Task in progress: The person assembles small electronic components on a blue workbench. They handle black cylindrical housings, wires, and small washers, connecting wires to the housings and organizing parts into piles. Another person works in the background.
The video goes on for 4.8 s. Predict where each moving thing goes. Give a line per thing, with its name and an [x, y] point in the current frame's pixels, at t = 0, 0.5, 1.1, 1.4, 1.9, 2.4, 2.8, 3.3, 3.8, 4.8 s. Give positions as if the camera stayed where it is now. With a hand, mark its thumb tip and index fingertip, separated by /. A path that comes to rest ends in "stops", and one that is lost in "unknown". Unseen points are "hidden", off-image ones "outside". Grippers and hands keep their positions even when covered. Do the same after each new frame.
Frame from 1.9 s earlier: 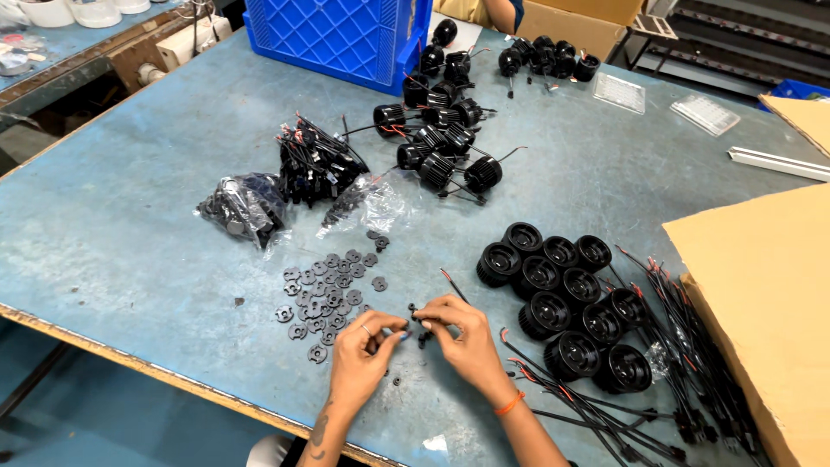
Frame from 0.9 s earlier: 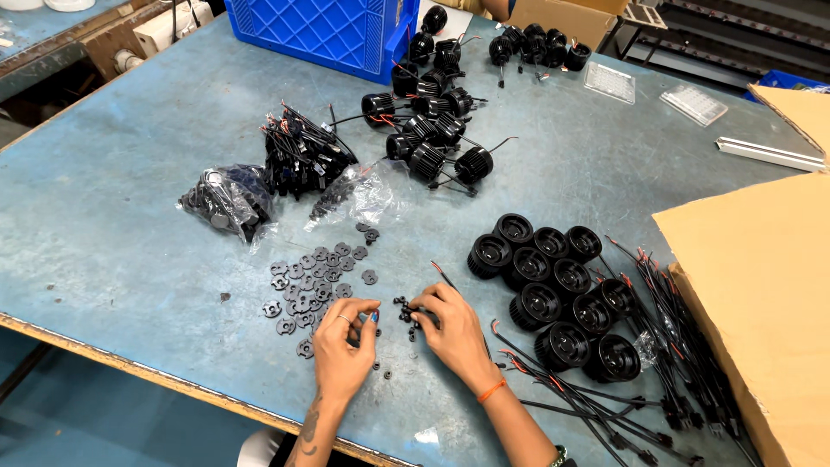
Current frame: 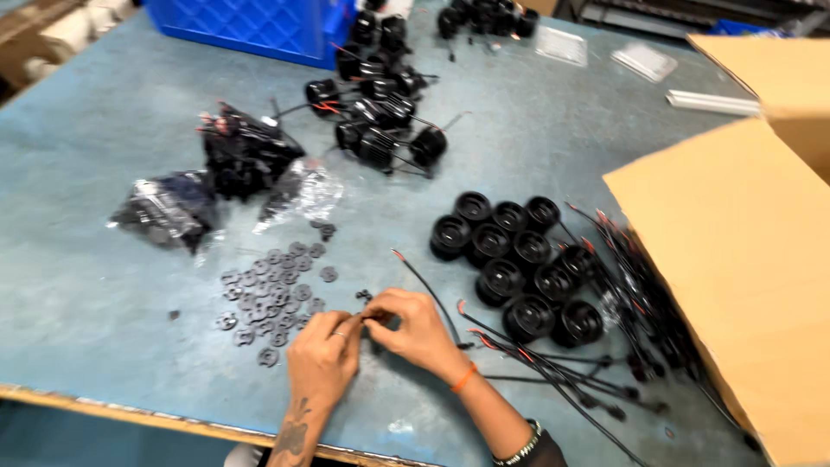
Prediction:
black cable with red wire tips: [433, 296] [433, 296] [433, 296] [455, 313] [493, 310] [505, 346] [498, 343] [490, 338] [477, 338] [475, 336]
small black grommet: hidden hidden hidden hidden hidden [429, 322] [423, 328] [441, 332] [445, 336] [448, 336]
left hand: [355, 328]/[357, 319] [370, 320]/[372, 305] [425, 313]/[444, 291] [425, 291]/[436, 282] [458, 308]/[464, 300] [427, 322]/[432, 308] [421, 327]/[423, 318] [435, 337]/[436, 325] [436, 343]/[439, 330] [443, 348]/[445, 329]
right hand: [371, 324]/[366, 314] [393, 317]/[391, 304] [495, 321]/[490, 314] [499, 321]/[498, 311] [497, 321]/[489, 303] [476, 334]/[470, 325] [467, 332]/[465, 326] [472, 335]/[472, 323] [472, 336]/[469, 324] [468, 337]/[461, 318]

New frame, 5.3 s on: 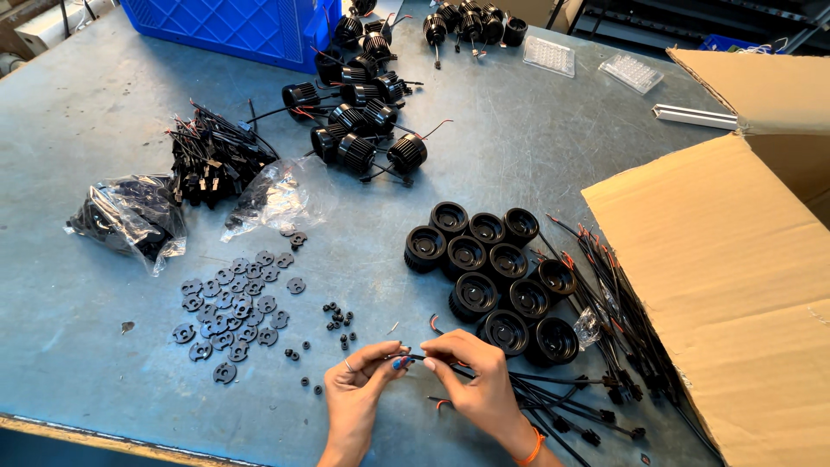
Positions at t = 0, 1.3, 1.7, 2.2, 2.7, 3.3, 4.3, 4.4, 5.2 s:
black cable with red wire tips: [441, 363] [446, 366] [450, 365] [440, 376] [411, 374] [386, 376] [408, 415] [422, 435] [476, 434]
black cable with red wire tips: [480, 404] [480, 404] [480, 404] [480, 404] [480, 404] [480, 404] [480, 404] [480, 404] [538, 375]
small bunch of black cables: [547, 396] [547, 396] [547, 396] [547, 396] [547, 396] [547, 396] [501, 365] [502, 365] [519, 357]
left hand: [396, 361]/[397, 345] [395, 358]/[403, 345] [401, 360]/[407, 353] [406, 365]/[413, 363] [342, 344]/[346, 342] [335, 317]/[337, 312] [422, 437]/[428, 418] [433, 448]/[431, 425] [469, 431]/[482, 415]
right hand: [431, 363]/[427, 348] [435, 362]/[433, 352] [440, 358]/[435, 348] [423, 375]/[422, 356] [421, 373]/[425, 359] [427, 383]/[430, 377] [531, 397]/[511, 379] [542, 397]/[519, 377] [565, 375]/[554, 360]

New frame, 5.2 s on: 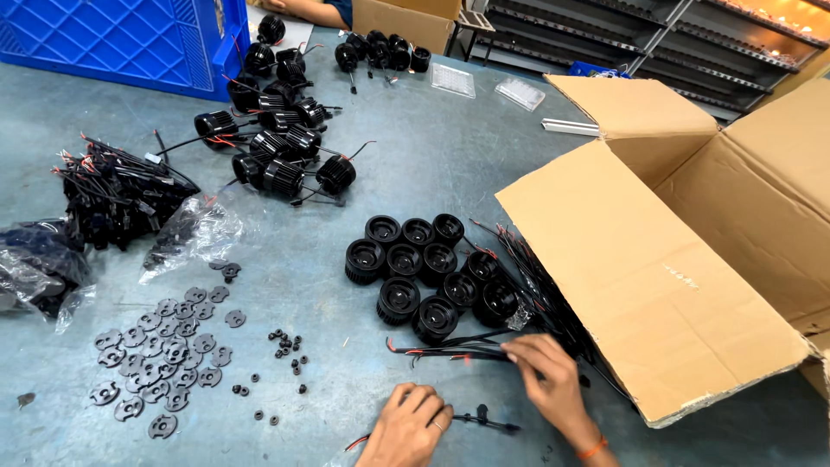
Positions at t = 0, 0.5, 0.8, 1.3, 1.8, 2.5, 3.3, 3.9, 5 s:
black cable with red wire tips: [447, 419] [420, 432] stops
black cable with red wire tips: [493, 357] [435, 362] [444, 360] [451, 384] [391, 359] [382, 352] [396, 346] [389, 360] [393, 365]
small bunch of black cables: [473, 348] [495, 352] stops
left hand: [438, 427]/[447, 409] [385, 374]/[391, 360] [371, 368]/[376, 359] [389, 387]/[394, 377] [368, 364]/[368, 347] [354, 359]/[355, 343] [342, 357]/[344, 340] [299, 372]/[301, 349] [350, 371]/[351, 362]
right hand: [514, 356]/[504, 344] [448, 369]/[433, 347] [492, 366]/[484, 348] [482, 371]/[478, 357] [392, 366]/[389, 359] [379, 352]/[369, 346] [392, 346]/[378, 338] [367, 363]/[359, 355] [370, 367]/[364, 361]

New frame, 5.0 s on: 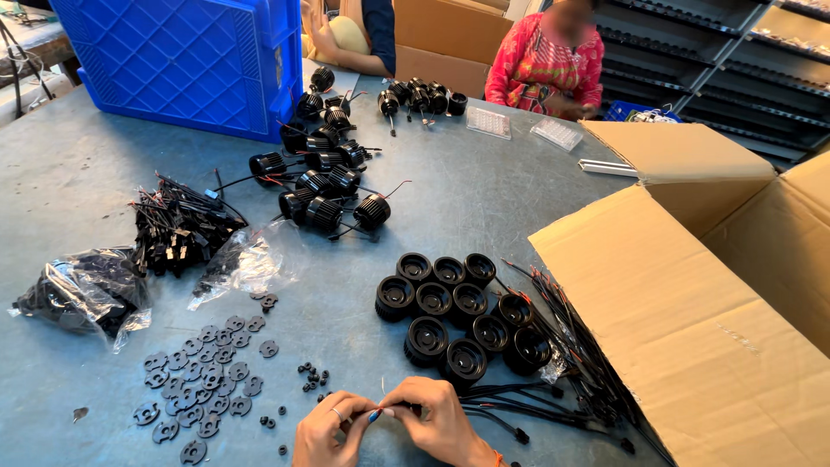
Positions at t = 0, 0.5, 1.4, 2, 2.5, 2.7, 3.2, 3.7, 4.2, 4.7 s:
flat black notched washer: [268, 349] [268, 349] [268, 349] [268, 349] [268, 349] [268, 349] [274, 336] [358, 364] [380, 387] [385, 397]
small black grommet: hidden hidden [319, 419] [373, 403] [346, 416] [355, 408] [377, 388] stops
left hand: [370, 413]/[372, 404] [366, 411]/[366, 409] [312, 417]/[313, 405] [362, 399]/[365, 388] [344, 422]/[351, 407] [303, 393]/[312, 378] [266, 357]/[270, 341] [353, 376]/[359, 351] [374, 403]/[368, 377] [380, 406]/[383, 391]
right hand: [390, 411]/[385, 404] [386, 412]/[384, 406] [392, 406]/[391, 403] [395, 402]/[392, 399] [396, 404]/[395, 400] [395, 403]/[393, 400] [394, 403]/[394, 399] [400, 396]/[398, 393] stops

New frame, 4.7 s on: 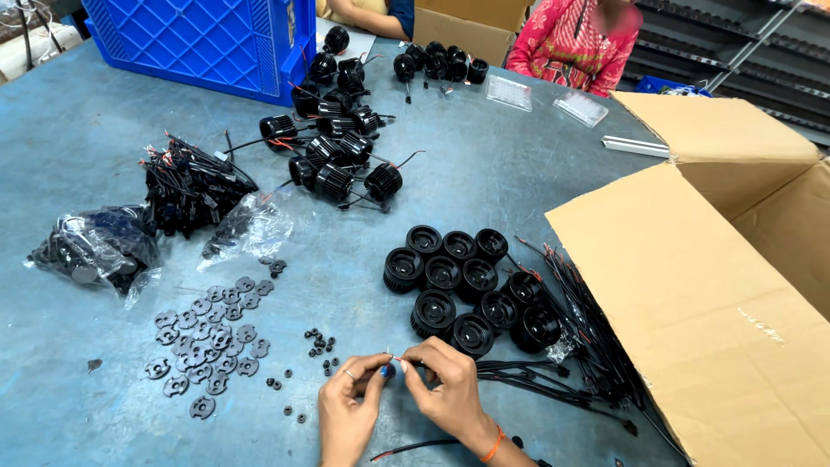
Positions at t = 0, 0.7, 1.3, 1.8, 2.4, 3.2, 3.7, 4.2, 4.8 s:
black cable with red wire tips: [425, 371] [425, 376] [418, 378] [419, 375] [414, 375] [406, 373] [401, 371] stops
flat black notched washer: [388, 366] [371, 361] [380, 369] [385, 371] [386, 370] [384, 371] [383, 369] [383, 369] [389, 366]
left hand: [382, 374]/[386, 359] [372, 368]/[369, 355] [383, 372]/[373, 365] [385, 372]/[379, 374] [389, 374]/[381, 373] [381, 374]/[377, 371] [384, 377]/[381, 371] [381, 377]/[379, 373] [378, 379]/[387, 364]
right hand: [406, 364]/[406, 361] [400, 367]/[400, 361] [395, 372]/[397, 369] [399, 371]/[398, 369] [397, 377]/[394, 364] [396, 372]/[393, 364] [396, 371]/[398, 363] [398, 367]/[397, 360] [393, 372]/[390, 350]

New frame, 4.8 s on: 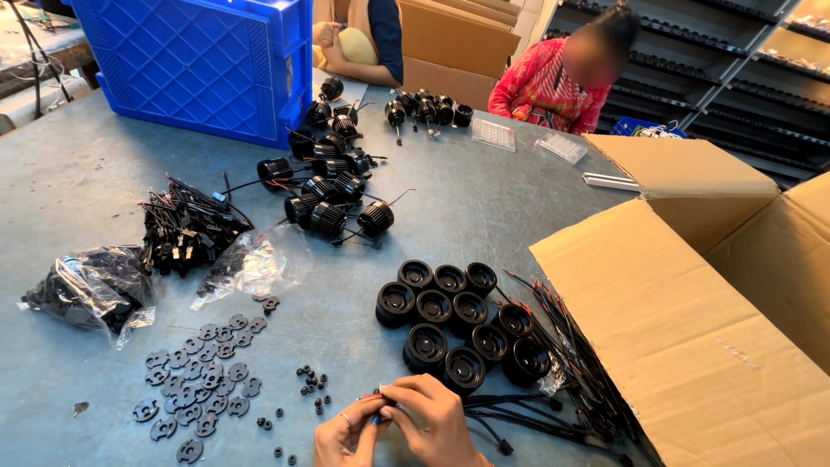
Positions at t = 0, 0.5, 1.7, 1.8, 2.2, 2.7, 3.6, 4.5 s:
black cable with red wire tips: [396, 403] [383, 390] [421, 392] [423, 395] [432, 392] [463, 376] [421, 404] [421, 408]
flat black notched washer: [385, 403] [409, 391] hidden hidden hidden hidden hidden hidden
small black grommet: hidden hidden [376, 397] [375, 397] [366, 383] [357, 378] [383, 394] [394, 402]
left hand: [374, 417]/[384, 401] [343, 395]/[346, 393] [371, 398]/[378, 385] [368, 398]/[376, 388] [363, 384]/[360, 376] [350, 386]/[350, 372] [375, 406]/[377, 388] [388, 407]/[391, 395]
right hand: [389, 409]/[386, 386] [405, 400]/[404, 387] [407, 384]/[404, 373] [407, 385]/[406, 376] [419, 378]/[418, 371] [448, 358]/[448, 352] [406, 398]/[406, 392] [401, 404]/[401, 397]

